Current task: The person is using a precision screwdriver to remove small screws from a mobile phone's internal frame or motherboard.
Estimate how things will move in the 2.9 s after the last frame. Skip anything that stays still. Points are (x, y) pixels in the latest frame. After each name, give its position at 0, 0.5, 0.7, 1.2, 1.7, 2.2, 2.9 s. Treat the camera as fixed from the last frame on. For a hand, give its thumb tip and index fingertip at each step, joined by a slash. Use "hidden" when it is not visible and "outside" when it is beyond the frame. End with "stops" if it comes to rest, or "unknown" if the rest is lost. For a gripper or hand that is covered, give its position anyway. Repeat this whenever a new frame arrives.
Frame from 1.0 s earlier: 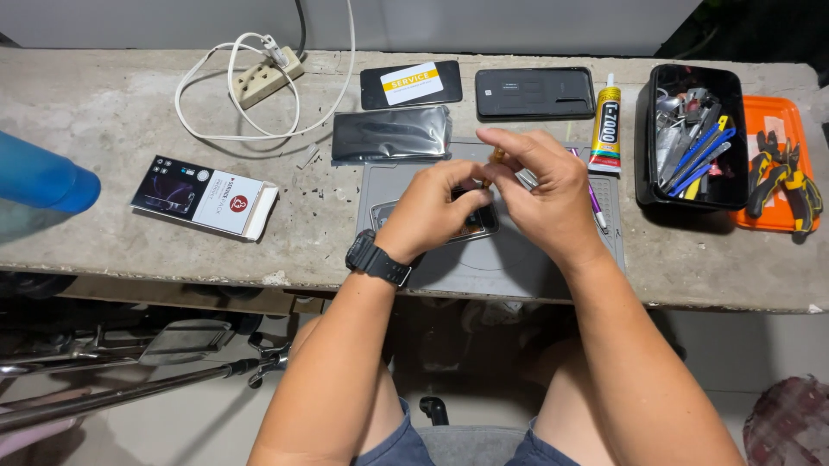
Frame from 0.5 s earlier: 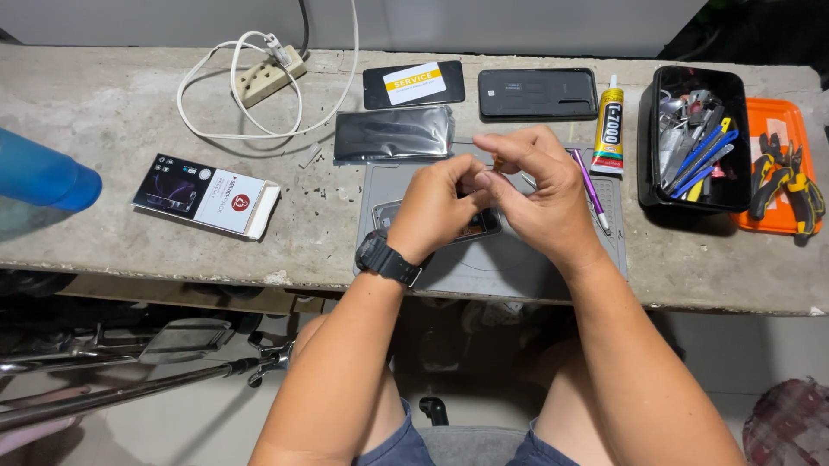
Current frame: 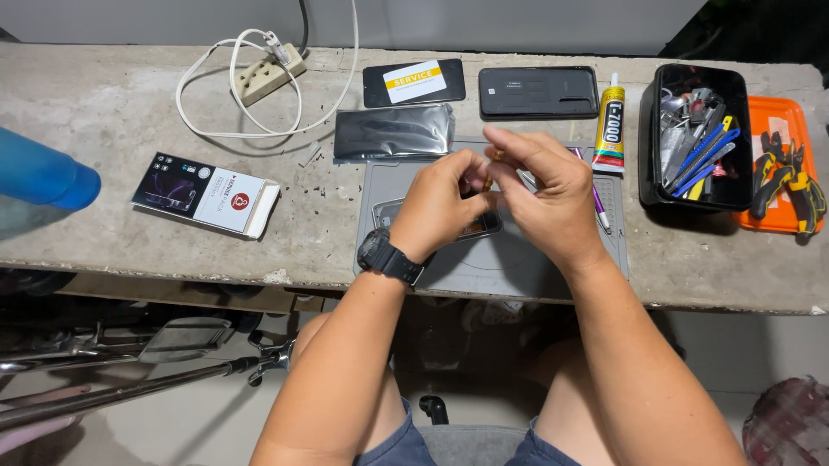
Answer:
gold precision screwdriver: (492, 166) (494, 171) (492, 156) (470, 130) (453, 133) (455, 133) (449, 130)
silver metal tweezers: (528, 181) (531, 181) (533, 182) (536, 183) (503, 206) (491, 202) (517, 153)
left hand: (506, 199)/(485, 181) (495, 193)/(507, 175) (498, 181)/(508, 163) (477, 162)/(480, 149) (460, 166)/(458, 157) stops
right hand: (493, 163)/(492, 127) (494, 163)/(494, 134) (515, 157)/(524, 117) (543, 193)/(538, 175) (511, 206)/(499, 205) (507, 203)/(496, 206) (527, 155)/(518, 150)

